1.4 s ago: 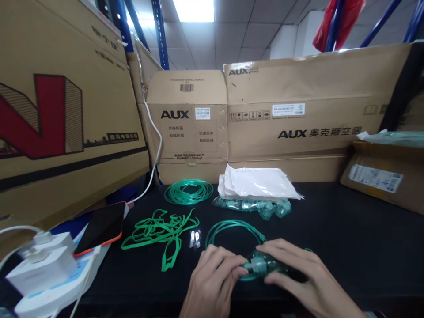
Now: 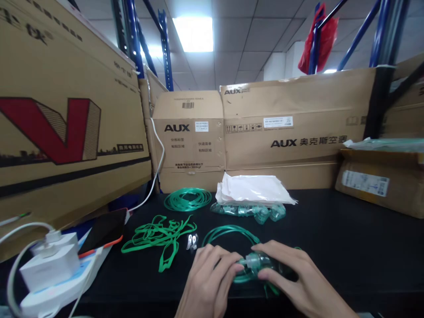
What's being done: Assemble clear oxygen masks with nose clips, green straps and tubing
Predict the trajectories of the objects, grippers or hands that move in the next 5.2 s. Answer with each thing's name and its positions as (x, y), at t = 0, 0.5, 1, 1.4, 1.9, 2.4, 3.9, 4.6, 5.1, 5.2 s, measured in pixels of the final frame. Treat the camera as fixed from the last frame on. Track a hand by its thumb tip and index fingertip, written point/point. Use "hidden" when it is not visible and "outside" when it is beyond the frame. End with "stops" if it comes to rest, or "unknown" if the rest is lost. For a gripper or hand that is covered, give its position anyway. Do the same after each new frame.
left hand: (234, 264)/(244, 262) (236, 262)/(243, 264) (233, 264)/(247, 268) (236, 266)/(244, 272) (235, 264)/(246, 258) (238, 269)/(246, 266) (238, 264)/(245, 271) (238, 266)/(242, 275) (237, 266)/(245, 267) (238, 267)/(246, 264)
right hand: (257, 273)/(251, 251) (258, 273)/(250, 250) (258, 276)/(248, 255) (258, 277)/(248, 255) (258, 272)/(253, 255) (259, 280)/(254, 260) (261, 274)/(252, 249) stops

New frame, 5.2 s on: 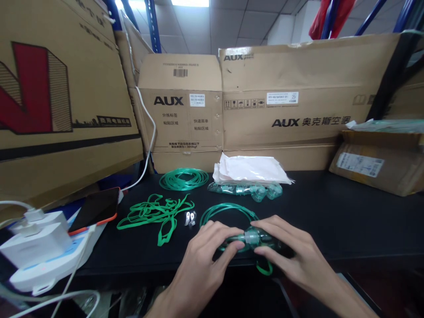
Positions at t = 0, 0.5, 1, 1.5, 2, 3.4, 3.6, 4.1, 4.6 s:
clear oxygen mask with green strap: (264, 238) (267, 244) (266, 248) (266, 248) (264, 239) (264, 238) (264, 240) (266, 246) (264, 245)
left hand: (237, 241)/(245, 238) (236, 243)/(243, 242) (233, 244)/(243, 250) (233, 244)/(244, 248) (239, 240)/(245, 245) (237, 242)/(245, 238) (236, 242)/(243, 241) (233, 242)/(243, 247) (234, 243)/(242, 249)
right hand: (258, 248)/(250, 227) (258, 255)/(253, 231) (258, 260)/(252, 236) (258, 259)/(251, 234) (262, 244)/(253, 227) (258, 249)/(250, 226) (258, 253)/(252, 226) (258, 259)/(255, 235) (257, 257)/(252, 234)

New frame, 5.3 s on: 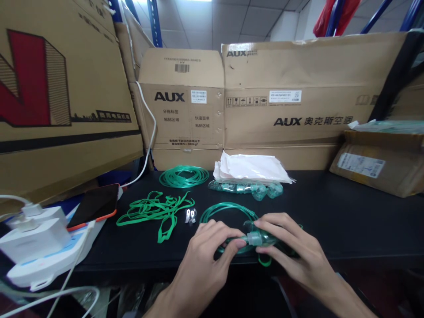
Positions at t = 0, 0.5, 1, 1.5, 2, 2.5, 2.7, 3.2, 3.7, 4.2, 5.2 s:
clear oxygen mask with green strap: (265, 238) (265, 240) (265, 241) (264, 239) (264, 236) (264, 241) (263, 241) (266, 222) (261, 213) (263, 214) (272, 205)
coiled green oxygen tubing: (229, 225) (229, 225) (230, 225) (230, 225) (229, 225) (231, 224) (230, 224) (230, 227) (240, 233) (244, 233) (242, 231)
left hand: (238, 239)/(244, 244) (238, 241)/(242, 249) (237, 242)/(242, 250) (238, 242)/(243, 246) (237, 240)/(245, 239) (238, 243)/(246, 245) (240, 244)/(247, 243) (235, 256)/(239, 236) (242, 265)/(254, 257) (242, 216)/(250, 207) (256, 194)/(266, 191)
right hand: (262, 244)/(254, 225) (266, 245)/(255, 233) (265, 246)/(254, 234) (260, 248)/(252, 228) (261, 245)/(253, 224) (260, 253)/(254, 230) (260, 251)/(252, 229) (272, 231)/(248, 222) (280, 230)/(253, 218) (268, 229)/(260, 200) (276, 217)/(280, 189)

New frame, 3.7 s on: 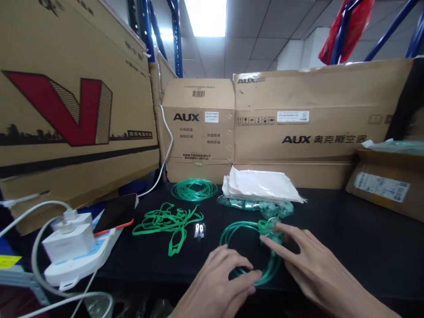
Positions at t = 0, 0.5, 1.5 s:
clear oxygen mask with green strap: (270, 233) (273, 234) (282, 225)
left hand: (251, 288)/(263, 280) (251, 234)/(259, 226) (265, 212)/(275, 210)
right hand: (291, 253)/(262, 237) (278, 251)/(269, 219) (286, 239)/(289, 209)

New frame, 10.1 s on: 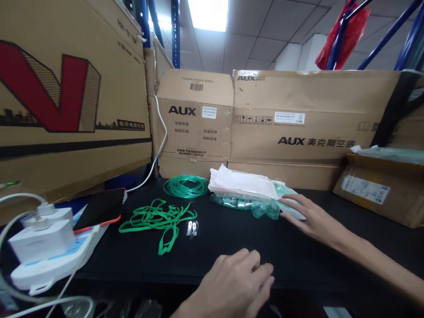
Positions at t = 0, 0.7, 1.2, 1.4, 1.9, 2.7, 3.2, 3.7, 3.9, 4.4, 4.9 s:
clear oxygen mask without strap: (273, 211) (281, 231) (265, 242) (263, 245) (257, 239) (249, 254) (249, 251) (254, 255) (253, 256) (250, 265) (250, 269)
silver metal nose clip: (189, 228) (190, 229) (221, 249) (229, 252) (226, 243) (237, 256) (235, 242) (250, 247) (253, 249) (250, 262) (249, 256)
left hand: (269, 284)/(273, 271) (191, 235)/(196, 232) (216, 241)/(223, 244) (223, 243)/(233, 244) (220, 238)/(225, 247) (225, 248)/(234, 261) (231, 249)/(226, 247) (242, 257)/(243, 258) (247, 261)/(247, 257) (252, 273)/(245, 273) (247, 266)/(243, 272)
right hand: (283, 213)/(275, 200) (287, 250)/(271, 227) (273, 265)/(256, 239) (266, 269)/(251, 238) (263, 250)/(249, 232) (246, 259)/(238, 238) (246, 262)/(238, 245) (246, 253)/(244, 253) (251, 253)/(253, 255) (258, 258)/(257, 273) (250, 257)/(247, 255)

